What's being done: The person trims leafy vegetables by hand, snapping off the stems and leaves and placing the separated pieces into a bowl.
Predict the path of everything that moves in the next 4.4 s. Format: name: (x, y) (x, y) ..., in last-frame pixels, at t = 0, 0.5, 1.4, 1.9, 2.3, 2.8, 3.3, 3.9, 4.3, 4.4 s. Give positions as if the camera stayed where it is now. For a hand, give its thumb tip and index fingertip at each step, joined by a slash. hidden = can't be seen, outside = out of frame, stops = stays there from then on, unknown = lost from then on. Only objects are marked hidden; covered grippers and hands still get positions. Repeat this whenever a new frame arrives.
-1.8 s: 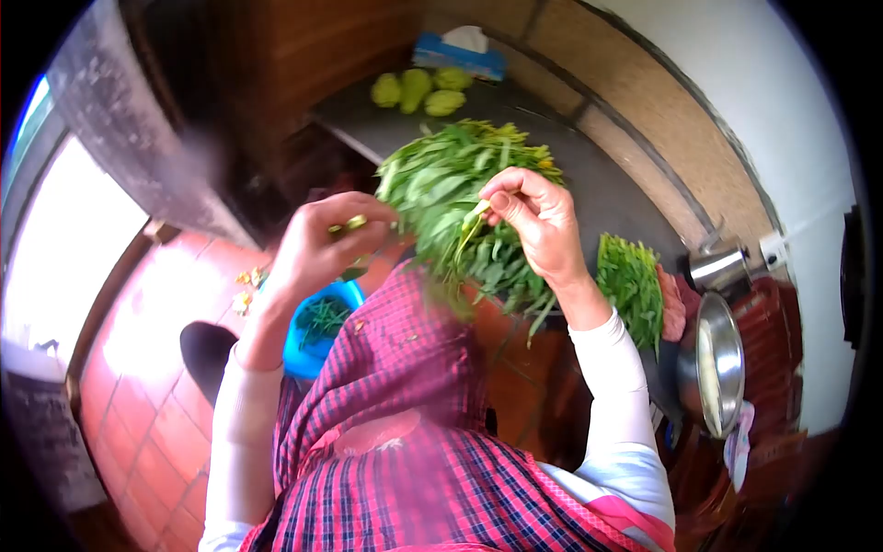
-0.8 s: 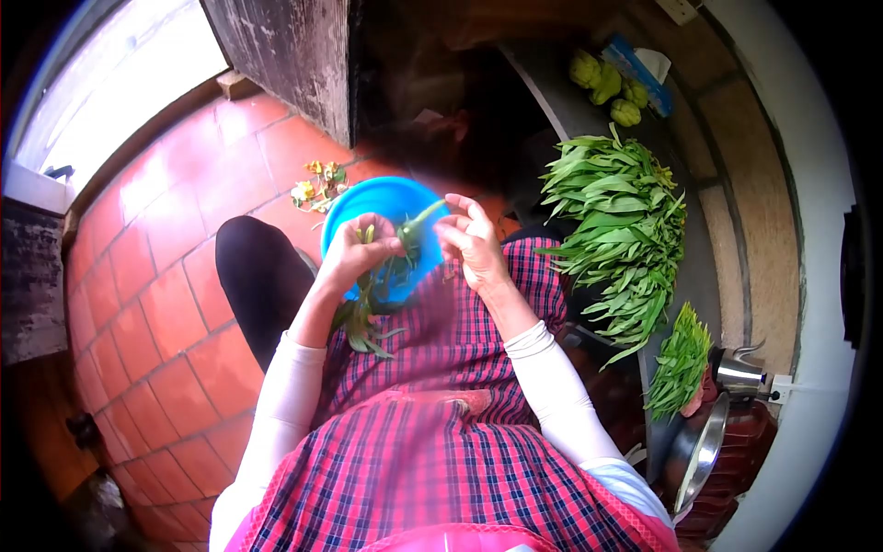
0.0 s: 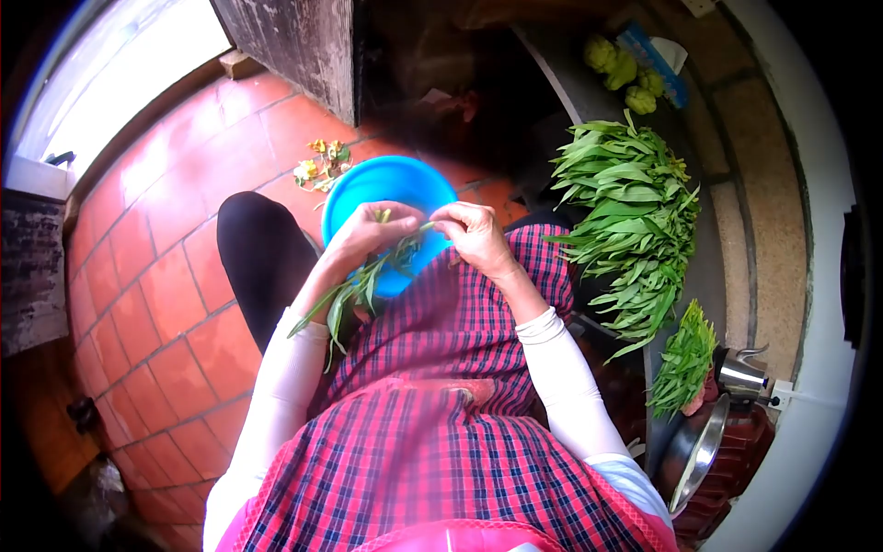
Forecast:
small bunch of leafy green shoots: (367, 269) (367, 229) (390, 263) (368, 230) (369, 230) (368, 225) (351, 245) (390, 255) (487, 308) (492, 322)
leafy water spinach stalk: (382, 258) (418, 239) (422, 239) hidden hidden hidden hidden hidden hidden hidden
leafy water spinach stalk: hidden hidden hidden hidden hidden hidden hidden (737, 241) (664, 234) (616, 225)
left hand: (417, 221)/(419, 225) (393, 209)/(394, 196) (421, 216)/(421, 224) (376, 175)/(383, 188) (379, 176)/(387, 189) (375, 172)/(382, 183) (373, 210)/(372, 202) (408, 230)/(411, 229) (506, 297)/(515, 292) (507, 315)/(525, 310)
right hand: (439, 223)/(435, 219) (470, 225)/(465, 223) (431, 218)/(436, 221) (463, 262)/(460, 255) (488, 280)/(490, 272) (466, 232)/(463, 230) (630, 263)/(647, 262) (733, 283)/(731, 280) (686, 266)/(680, 260) (654, 256)/(646, 249)

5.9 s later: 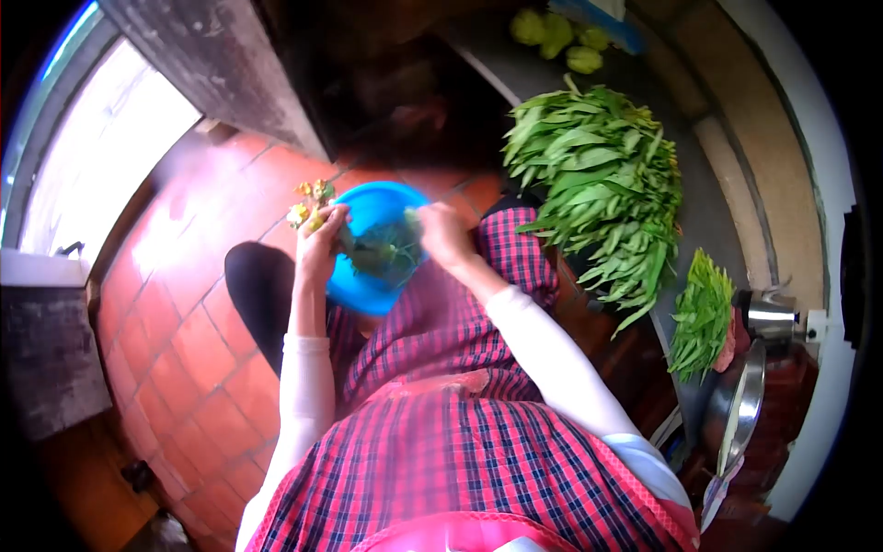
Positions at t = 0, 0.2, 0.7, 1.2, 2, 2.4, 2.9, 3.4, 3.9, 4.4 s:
small bunch of leafy green shoots: (337, 240) (327, 251) (357, 266) (358, 274) (395, 236) (373, 258) (362, 268) (335, 251) (334, 262) (372, 277)
leafy water spinach stalk: hidden hidden hidden (702, 169) (490, 193) (419, 196) (404, 229) (400, 216) hidden hidden
left hand: (337, 210)/(345, 211) (326, 215)/(332, 216) (362, 233)/(366, 227) (374, 249)/(371, 236) (464, 171)/(468, 166) (429, 207)/(425, 198) (415, 225)/(417, 233) (336, 206)/(343, 211) (333, 224)/(341, 230) (379, 237)/(386, 247)
right hand: (425, 218)/(419, 217) (399, 249)/(388, 216) (691, 183)/(691, 177) (754, 174)/(755, 169) (571, 147)/(568, 143) (464, 184)/(459, 178) (426, 216)/(433, 215) (408, 209)/(422, 214) (563, 152)/(565, 152) (671, 149)/(666, 140)

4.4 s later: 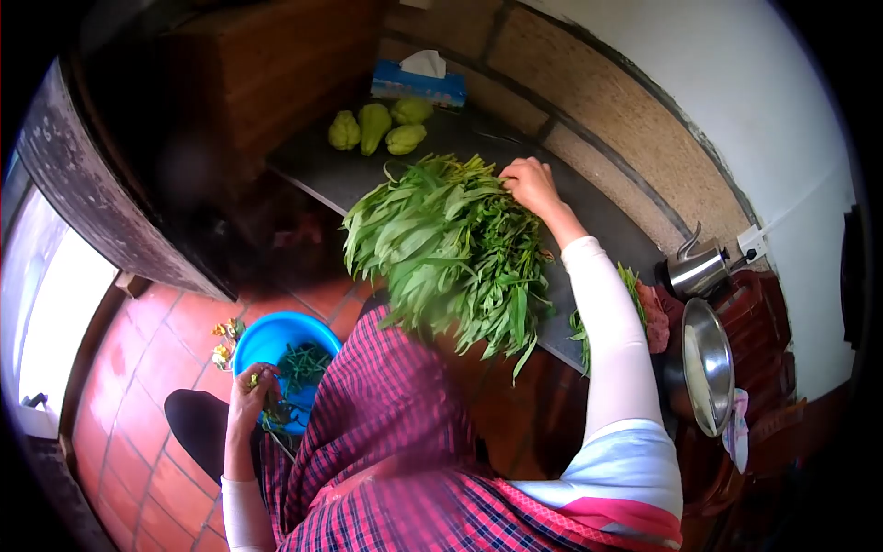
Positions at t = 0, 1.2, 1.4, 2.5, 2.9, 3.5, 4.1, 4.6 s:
small bunch of leafy green shoots: (273, 403) (257, 386) (203, 366) (242, 398) (228, 382) (250, 378) (283, 394) (292, 390)
leafy water spinach stalk: hidden (431, 57) (355, 233) (259, 386) hidden hidden hidden hidden
left hand: (267, 369)/(277, 375) (269, 359)/(274, 357) (207, 333)/(216, 331) (259, 361)/(255, 364) (218, 349)/(224, 352) (236, 352)/(240, 353) (281, 367)/(287, 367) (305, 369)/(299, 355)
right hand: (510, 184)/(503, 178) (561, 71)/(547, 55) (433, 161)/(407, 155) (269, 355)/(269, 345) (262, 352)/(261, 341) (364, 293)/(357, 282) (495, 173)/(493, 167) (577, 106)/(570, 104)

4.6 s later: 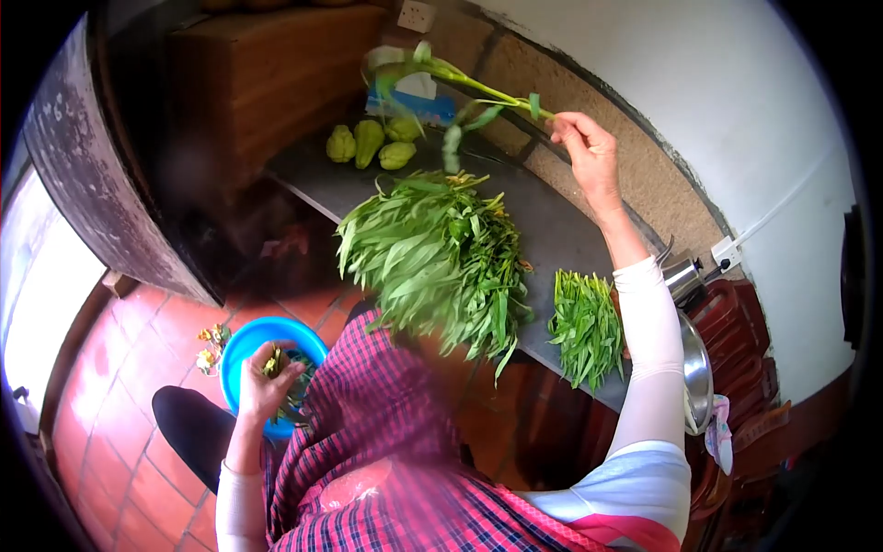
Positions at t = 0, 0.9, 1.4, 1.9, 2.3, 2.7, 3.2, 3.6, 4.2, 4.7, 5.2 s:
small bunch of leafy green shoots: (284, 384) (255, 396) (253, 407) (274, 395) (224, 383) (240, 376) (255, 378) (255, 376) (245, 371) (252, 393) (259, 401)
leafy water spinach stalk: (466, 83) (280, 337) (282, 366) hidden hidden hidden hidden hidden hidden hidden hidden
leafy water spinach stalk: hidden hidden hidden hidden hidden hidden (451, 185) (463, 168) (305, 319) (276, 350) (282, 364)
left hand: (298, 364)/(293, 351) (271, 346)/(268, 334) (282, 375)/(281, 362) (273, 360)/(274, 366) (218, 346)/(223, 342) (227, 346)/(232, 343) (255, 349)/(253, 339) (254, 346)/(260, 352) (265, 326)/(268, 318) (271, 356)/(271, 356) (280, 370)/(282, 370)
right hand: (554, 126)/(548, 125) (314, 319)/(317, 326) (293, 350)/(294, 350) (276, 362)/(283, 366) (278, 360)/(273, 352) (391, 256)/(380, 246) (494, 172)/(495, 172) (569, 147)/(569, 142) (362, 275)/(362, 273) (283, 327)/(277, 325) (290, 353)/(285, 349)

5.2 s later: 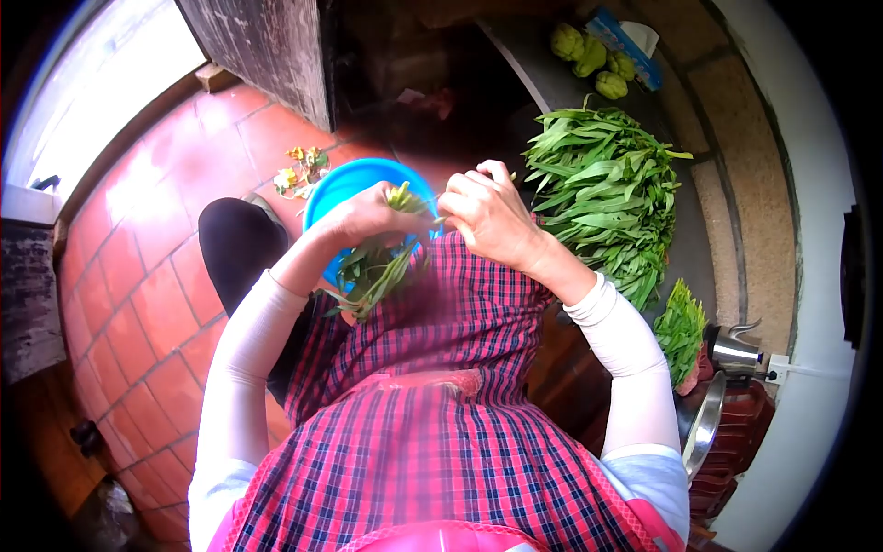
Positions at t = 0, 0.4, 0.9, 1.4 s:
small bunch of leafy green shoots: (377, 254) (368, 257) (324, 199) (370, 224)
leafy water spinach stalk: (432, 225) (425, 212) (417, 178) hidden
left hand: (425, 231)/(424, 230) (426, 222)/(418, 220) (335, 148)/(345, 150) (374, 183)/(393, 176)
right hand: (449, 216)/(449, 210) (436, 217)/(439, 219) (422, 181)/(428, 184) (387, 211)/(394, 201)

